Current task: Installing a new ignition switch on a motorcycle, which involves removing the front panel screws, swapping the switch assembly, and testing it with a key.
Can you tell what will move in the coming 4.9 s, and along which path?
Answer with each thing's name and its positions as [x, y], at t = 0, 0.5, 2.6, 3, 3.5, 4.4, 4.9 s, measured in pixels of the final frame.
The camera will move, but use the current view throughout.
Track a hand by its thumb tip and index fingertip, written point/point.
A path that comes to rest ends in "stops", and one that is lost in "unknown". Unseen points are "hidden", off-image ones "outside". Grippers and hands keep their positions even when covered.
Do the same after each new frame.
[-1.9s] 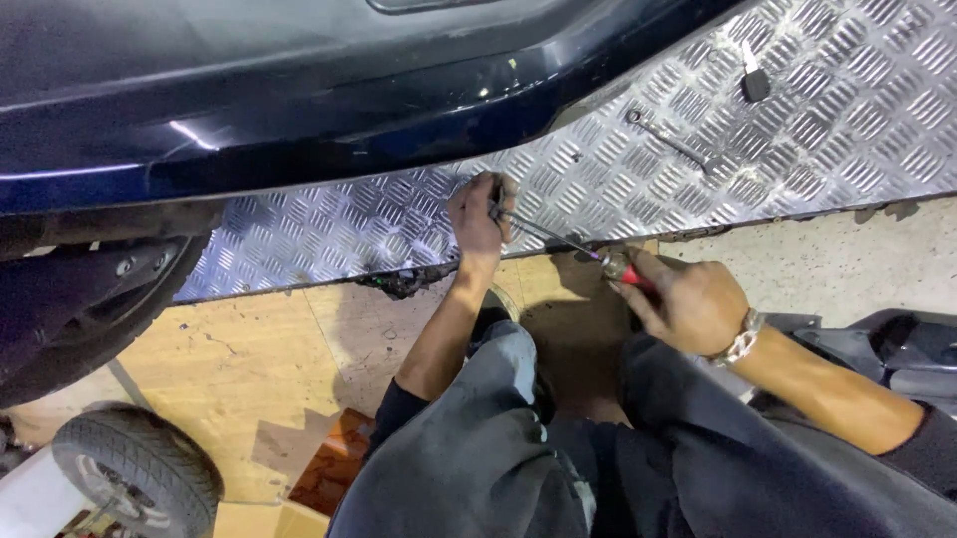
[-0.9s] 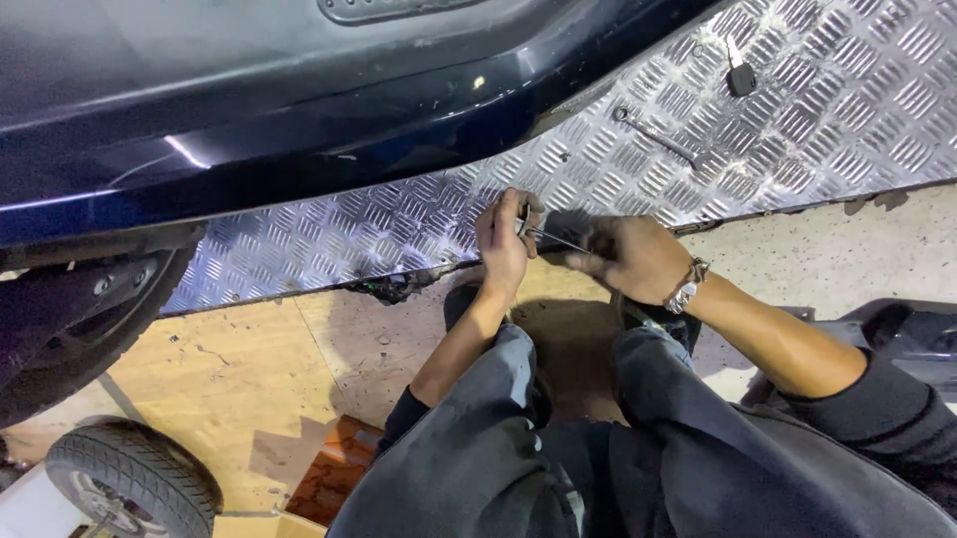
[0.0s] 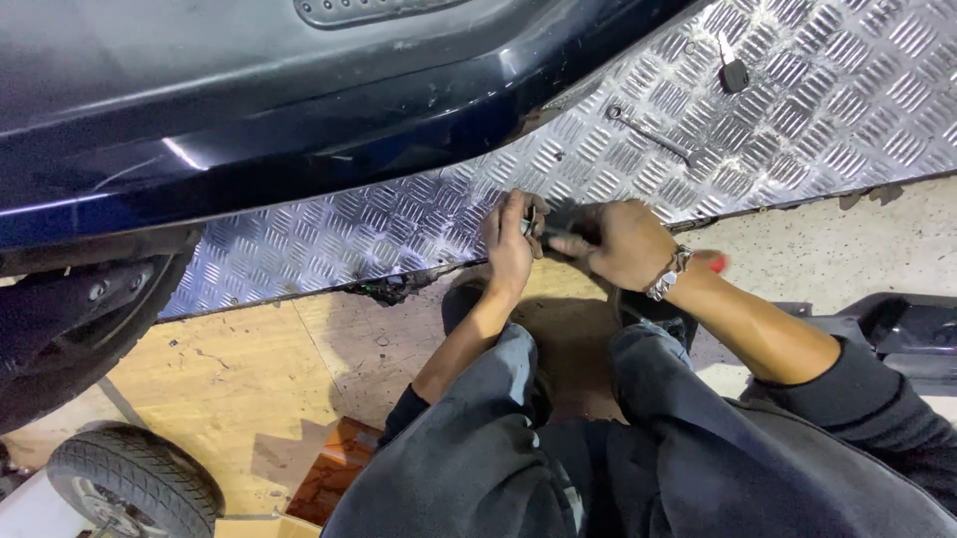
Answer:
red-handled screwdriver: [658, 251] [685, 215] stops
black metal mounting bracket: [532, 221] [534, 219] [645, 240] [702, 266] [681, 285] [582, 202] [496, 188]
silver ignition lock cylinder: hidden hidden hidden [600, 256] [641, 277] [556, 180] [476, 187]
right hand: [548, 243]/[566, 239] [549, 218]/[563, 208] [640, 330]/[643, 155] [756, 381]/[690, 165] [724, 356]/[650, 194] [555, 255]/[627, 136] [584, 175]/[576, 145]

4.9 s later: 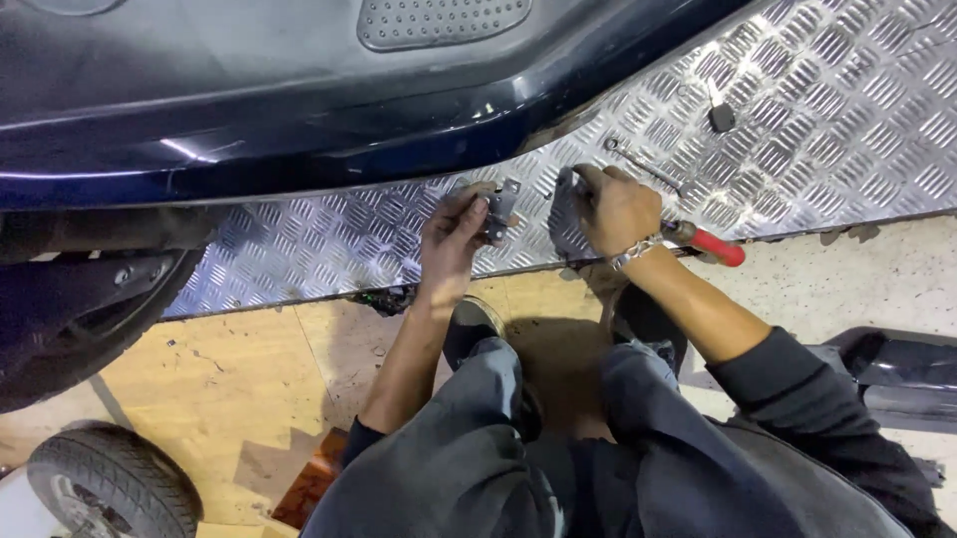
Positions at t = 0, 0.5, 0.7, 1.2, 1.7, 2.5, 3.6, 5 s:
black metal mounting bracket: [502, 208] [503, 223] [505, 224] [519, 234] [528, 232] [532, 234] [494, 218] [525, 222]
silver ignition lock cylinder: [484, 206] [486, 220] [486, 222] hidden hidden hidden [476, 209] [510, 212]
small dark screw: hidden hidden [542, 194] [542, 194] [542, 194] [542, 194] [547, 196] [530, 218]
left hand: [486, 199]/[491, 183] [489, 209]/[495, 195] [494, 207]/[500, 199] [514, 217]/[511, 202] [524, 223]/[514, 206] [529, 225]/[519, 204] [477, 210]/[474, 196] [513, 215]/[505, 196]
right hand: [584, 202]/[578, 174] [570, 187]/[576, 176] [567, 193]/[572, 185] [532, 230]/[534, 215] [537, 232]/[541, 228] [541, 222]/[556, 233] [546, 206]/[552, 202] [530, 217]/[535, 214]

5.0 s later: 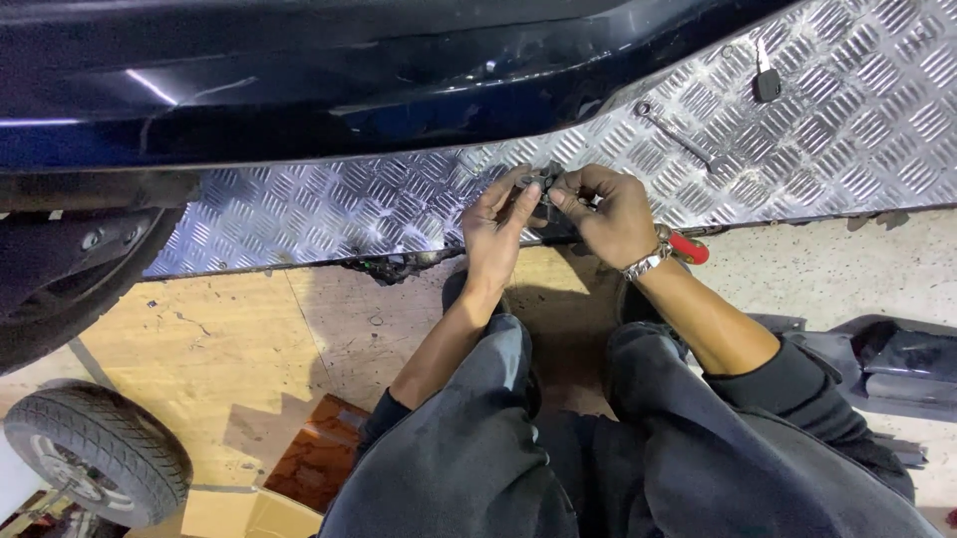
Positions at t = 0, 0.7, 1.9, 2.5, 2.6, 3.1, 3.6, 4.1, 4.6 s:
red-handled screwdriver: [670, 239] [670, 239] [670, 239] [670, 239] [707, 246] [703, 223] [700, 214] [705, 221] [703, 222]
right hand: [550, 189]/[555, 186] [550, 198]/[557, 192] [555, 186]/[566, 188] [610, 210]/[602, 184] [618, 215]/[603, 184] [610, 224]/[602, 207] [600, 215]/[597, 215] stops

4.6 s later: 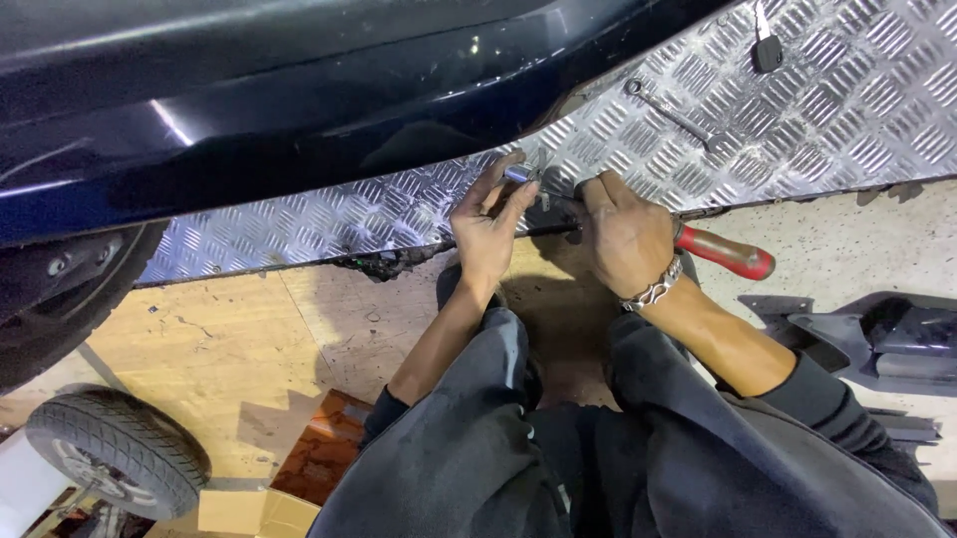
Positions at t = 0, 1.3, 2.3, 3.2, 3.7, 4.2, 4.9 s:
red-handled screwdriver: [676, 235] [665, 272] [673, 254] [605, 296] [608, 324] [583, 241] [557, 259]
black metal mounting bracket: [538, 182] [530, 182] [544, 173] [561, 184] [578, 229] [459, 183] [439, 191]
silver ignition lock cylinder: [517, 175] [510, 171] [526, 177] [549, 178] [563, 227] [431, 174] hidden
left hand: [531, 185]/[512, 154] [518, 180]/[501, 150] [536, 192]/[519, 152] [559, 197]/[558, 156] [565, 242]/[563, 202] [443, 152]/[433, 138] [411, 161]/[430, 169]
right hand: [587, 206]/[592, 211] [567, 210]/[570, 218] [578, 195]/[589, 205] [579, 202]/[574, 226] [595, 381]/[588, 317] [578, 268]/[589, 213] [579, 289]/[595, 259]

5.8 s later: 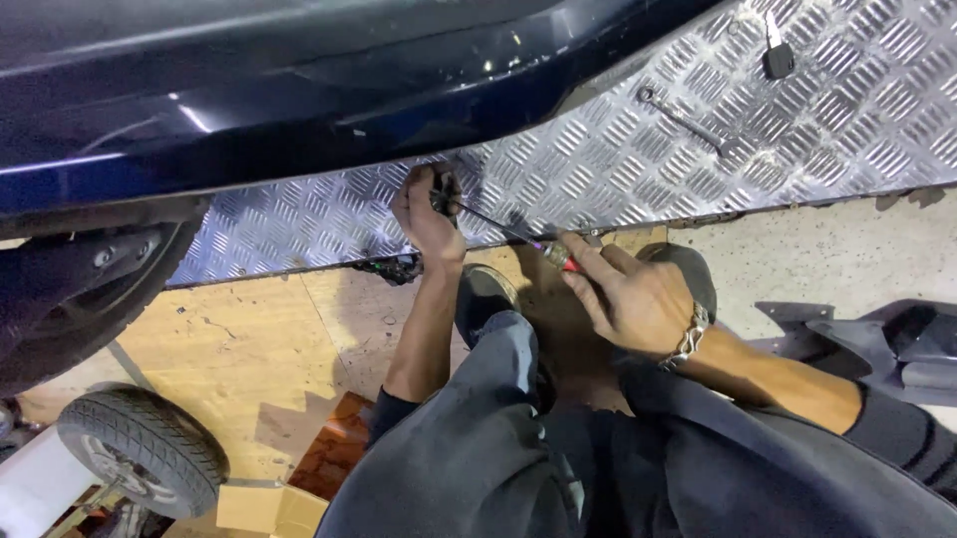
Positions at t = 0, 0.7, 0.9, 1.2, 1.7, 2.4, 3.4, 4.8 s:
red-handled screwdriver: [556, 254] [559, 263] [554, 264] [554, 270] [561, 250] [548, 277] [561, 288] [688, 201]
black metal mounting bracket: [444, 193] [419, 178] [438, 182] [444, 185] [438, 183] [430, 181] [463, 208] [812, 198]
left hand: [424, 172]/[443, 173] [403, 150]/[423, 157] [421, 159]/[433, 159] [427, 164]/[448, 157] [415, 160]/[442, 163] [416, 168]/[435, 162] [450, 187]/[471, 183] [815, 306]/[832, 219]
right hand: [571, 281]/[565, 251] [578, 285]/[572, 254] [576, 288]/[569, 255] [575, 289]/[565, 258] [601, 284]/[600, 246] [560, 284]/[583, 311] [572, 297]/[575, 304] [873, 157]/[808, 133]

